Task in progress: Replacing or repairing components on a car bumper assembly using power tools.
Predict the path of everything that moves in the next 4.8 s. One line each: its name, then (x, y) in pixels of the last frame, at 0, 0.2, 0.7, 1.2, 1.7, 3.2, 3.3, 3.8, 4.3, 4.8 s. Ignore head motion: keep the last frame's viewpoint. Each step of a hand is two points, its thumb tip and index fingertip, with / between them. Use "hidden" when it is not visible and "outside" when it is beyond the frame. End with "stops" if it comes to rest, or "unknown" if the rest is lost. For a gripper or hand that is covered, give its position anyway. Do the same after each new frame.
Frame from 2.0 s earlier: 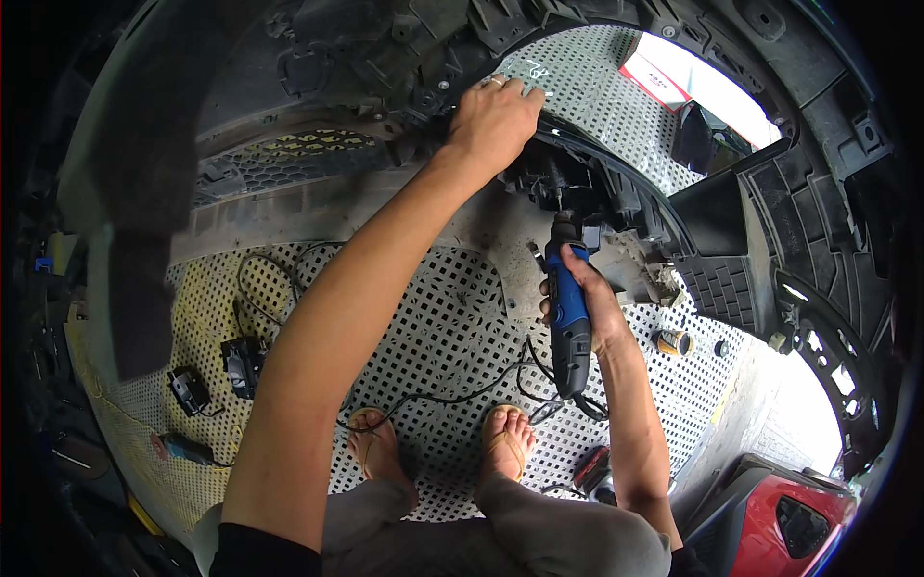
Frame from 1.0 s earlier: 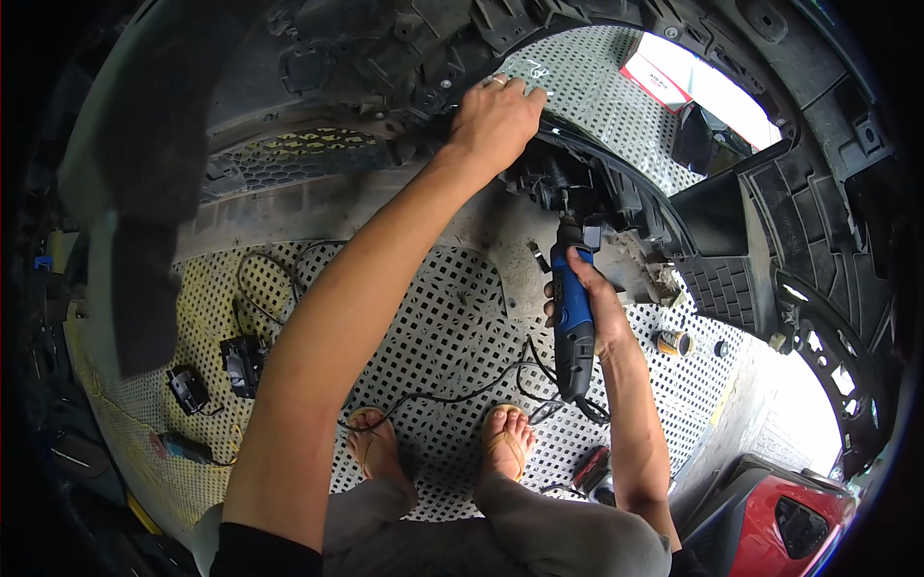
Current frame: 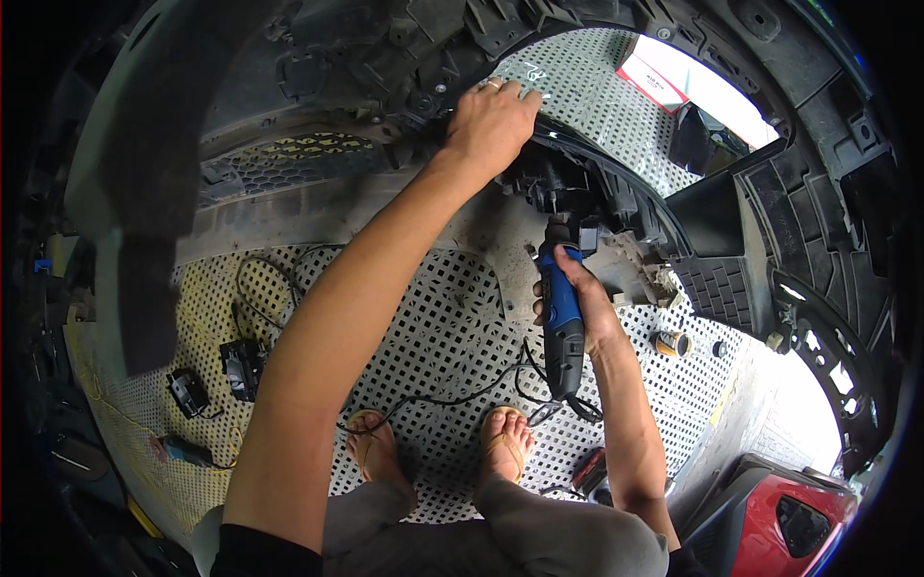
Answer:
blue corded die grinder: (560, 304) (560, 305) (554, 306) (555, 304) (551, 348) (428, 368) (421, 370) (425, 360) (436, 357) (416, 359)
left hand: (506, 120)/(524, 107) (506, 120)/(524, 107) (512, 118)/(523, 107) (507, 119)/(523, 108) (515, 119)/(527, 108) (433, 420)/(435, 402) (435, 424)/(433, 403) (449, 404)/(421, 384) (233, 373)/(212, 375) (203, 392)/(187, 394)
right hand: (561, 247)/(546, 267) (561, 247)/(545, 267) (554, 248)/(539, 267) (556, 247)/(541, 266) (556, 298)/(543, 307) (413, 339)/(426, 332) (409, 346)/(422, 340) (415, 341)/(431, 325) (416, 332)/(451, 314) (431, 370)/(455, 339)

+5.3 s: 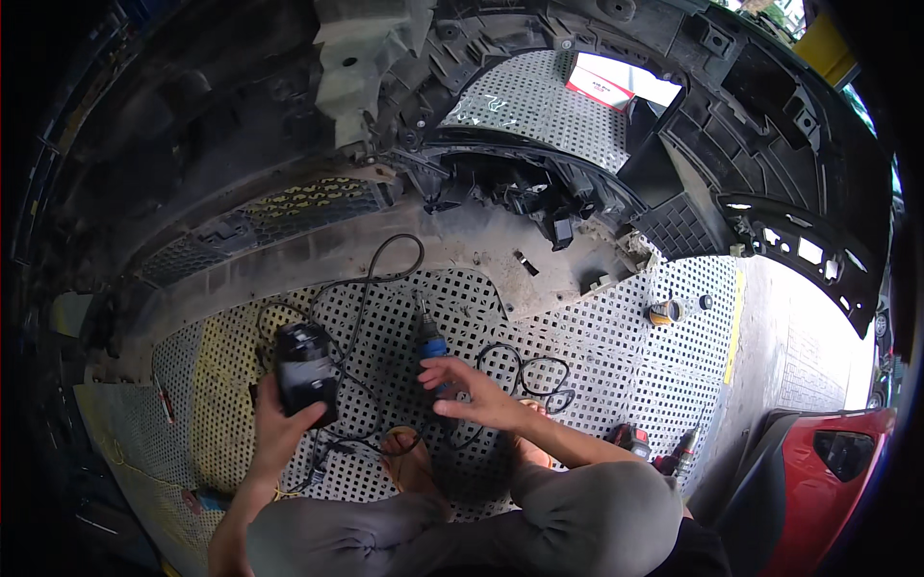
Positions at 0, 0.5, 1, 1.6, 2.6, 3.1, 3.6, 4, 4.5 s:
black projector fog light: (306, 374) (535, 253) (541, 241) (539, 226) (538, 213) (534, 212) (529, 209) (534, 205) (537, 203)
left hand: (320, 406)/(294, 375) (567, 295)/(502, 262) (560, 292)/(507, 255) (512, 216)/(537, 136) (498, 188)/(531, 135) (499, 183)/(530, 132) (492, 184)/(516, 120) (486, 177)/(514, 117) (486, 173)/(513, 113)
right hand: (436, 407)/(430, 360) (565, 294)/(550, 273) (564, 257)/(552, 250) (572, 227)/(544, 237) (570, 206)/(551, 222) (558, 210)/(557, 221) (544, 202)/(553, 200) (534, 204)/(555, 212) (532, 202)/(555, 210)

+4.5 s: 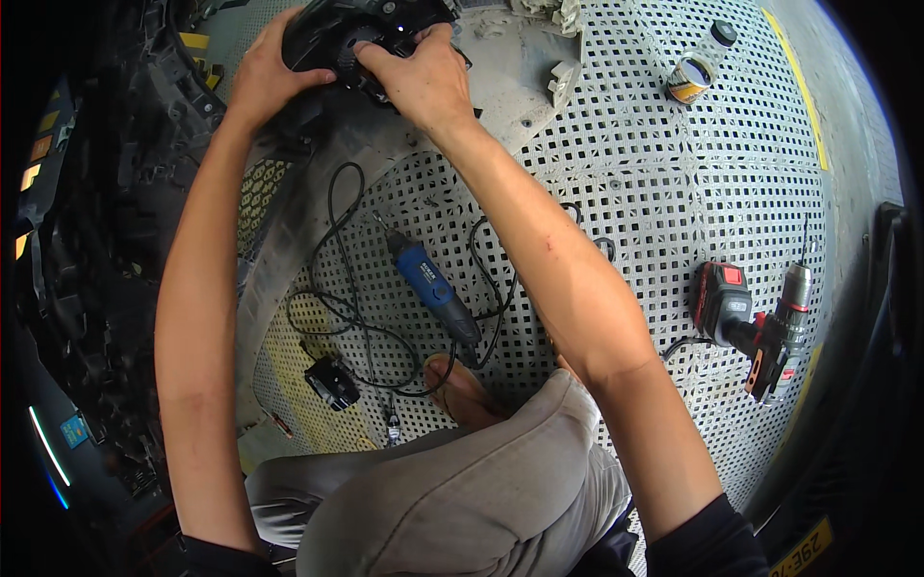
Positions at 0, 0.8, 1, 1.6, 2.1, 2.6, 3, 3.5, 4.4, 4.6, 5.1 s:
black projector fog light: (375, 55) (374, 60) (371, 59) (370, 62) (375, 60) (332, 63) (298, 80) (308, 80) (364, 30) (347, 90) (476, 192)
left hand: (326, 70)/(298, 6) (332, 78)/(302, 11) (328, 72)/(305, 4) (326, 75)/(305, 9) (333, 77)/(305, 13) (338, 78)/(320, 8) (342, 76)/(326, 6) (343, 71)/(326, 3) (376, 63)/outside (389, 74)/(354, 10) (344, 77)/(315, 14)
right hand: (360, 60)/(429, 41) (367, 62)/(430, 47) (365, 59)/(430, 47) (370, 62)/(426, 55) (373, 60)/(425, 54) (389, 51)/(448, 45) (390, 55)/(447, 39) (387, 46)/(446, 37) (420, 36)/(465, 33) (403, 50)/(459, 43) (583, 206)/(585, 182)

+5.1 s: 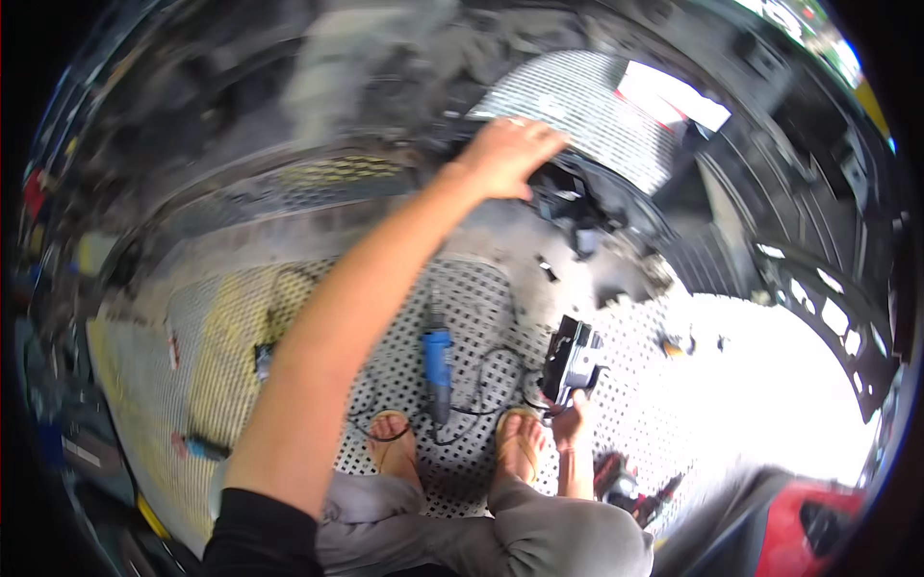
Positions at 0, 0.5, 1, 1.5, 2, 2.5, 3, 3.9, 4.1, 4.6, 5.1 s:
blue corded die grinder: (437, 364) (437, 364) (437, 364) (447, 371) (493, 395) (528, 331) (530, 345) (586, 305) (592, 298) (608, 293) (607, 292)
black projector fog light: (572, 361) (644, 405) (642, 410) stops
left hand: (539, 194)/(576, 141) (541, 197)/(583, 146) (545, 185)/(579, 135) (556, 199)/(560, 139) (550, 218)/(558, 160) (501, 400)/(497, 372) (517, 400)/(515, 383) (554, 231)/(558, 134) (554, 229)/(558, 137) unknown
right hand: (588, 391)/(592, 373) (638, 416)/(638, 416) (625, 414)/(643, 414) (446, 363)/(477, 335) (503, 375)/(498, 352) (513, 321)/(516, 301) (520, 318)/(520, 313) (562, 262)/(564, 276) (561, 263)/(568, 278) (567, 264)/(581, 274) (567, 267)/(581, 271)

